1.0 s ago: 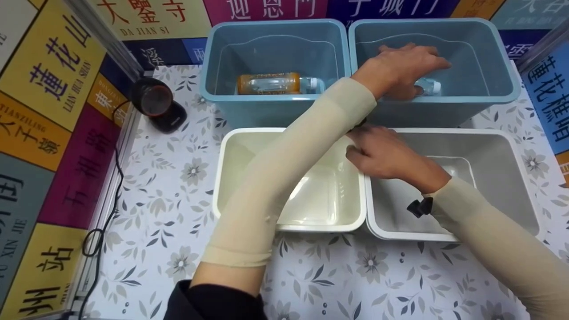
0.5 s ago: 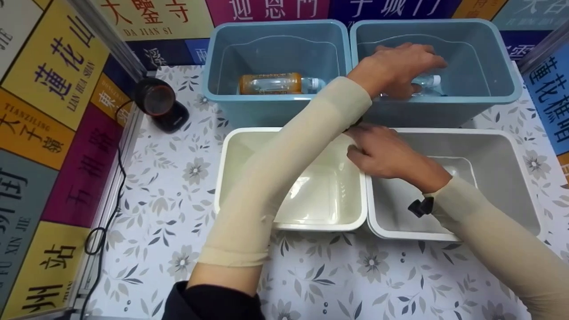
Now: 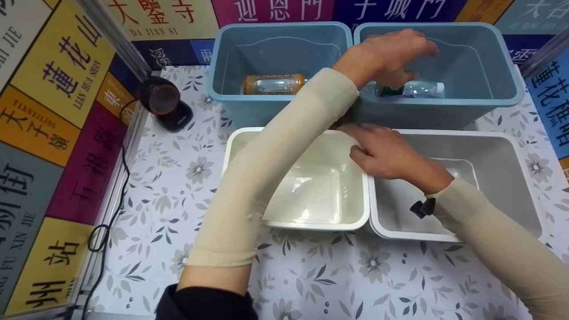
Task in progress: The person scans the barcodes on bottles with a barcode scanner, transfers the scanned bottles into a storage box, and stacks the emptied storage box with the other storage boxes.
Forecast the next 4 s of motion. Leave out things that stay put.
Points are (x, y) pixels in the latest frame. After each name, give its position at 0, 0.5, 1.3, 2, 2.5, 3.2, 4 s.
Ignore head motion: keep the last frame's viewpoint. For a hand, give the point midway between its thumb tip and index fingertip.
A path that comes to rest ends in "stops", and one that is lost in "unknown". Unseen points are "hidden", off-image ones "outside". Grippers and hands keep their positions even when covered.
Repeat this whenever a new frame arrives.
cream plastic storage box: (295, 180) (295, 180) (295, 180) (295, 180) (295, 180) (294, 178) (281, 177)
left hand: (432, 64) (411, 60) (340, 74) (303, 99) (273, 114) (245, 135) (230, 143)

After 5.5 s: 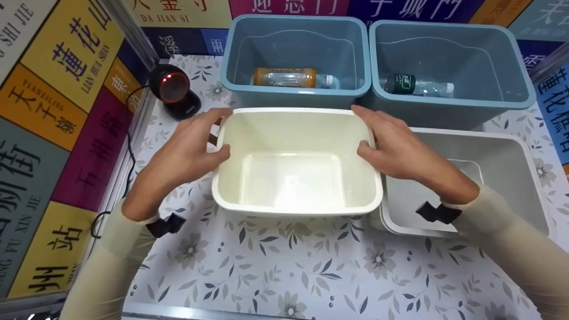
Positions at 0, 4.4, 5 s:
cream plastic storage box: (297, 162) (480, 177) (476, 181)
left hand: (237, 126) (404, 134) (400, 138)

